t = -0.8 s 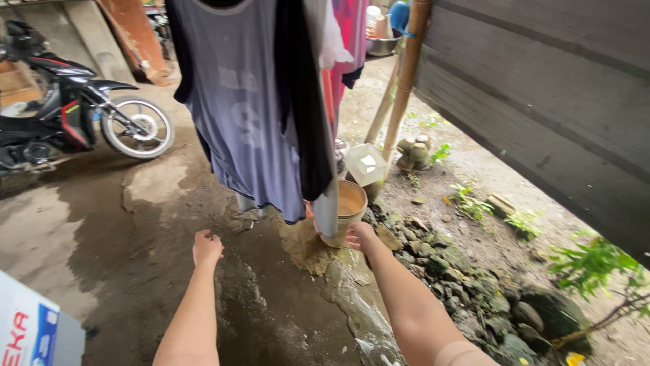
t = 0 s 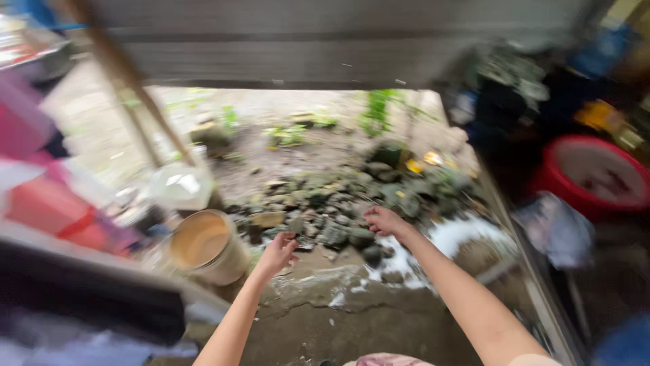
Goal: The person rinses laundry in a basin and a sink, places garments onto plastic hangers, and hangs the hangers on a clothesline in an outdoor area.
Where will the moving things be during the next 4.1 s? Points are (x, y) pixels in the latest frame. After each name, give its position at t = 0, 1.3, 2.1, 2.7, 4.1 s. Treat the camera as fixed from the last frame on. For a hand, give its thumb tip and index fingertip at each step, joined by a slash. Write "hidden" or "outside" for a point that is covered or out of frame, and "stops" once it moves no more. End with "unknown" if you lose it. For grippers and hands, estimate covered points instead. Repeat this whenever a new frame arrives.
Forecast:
pale blue-gray garment: (557, 230) (560, 234) (604, 180) (626, 193) outside
left hand: (295, 243)/(293, 237) (522, 209)/(531, 201) (560, 221)/(579, 188) (607, 193)/(625, 177) outside
right hand: (364, 220)/(364, 216) (569, 256)/(591, 280) (606, 198)/(623, 195) (636, 218)/(619, 201) outside

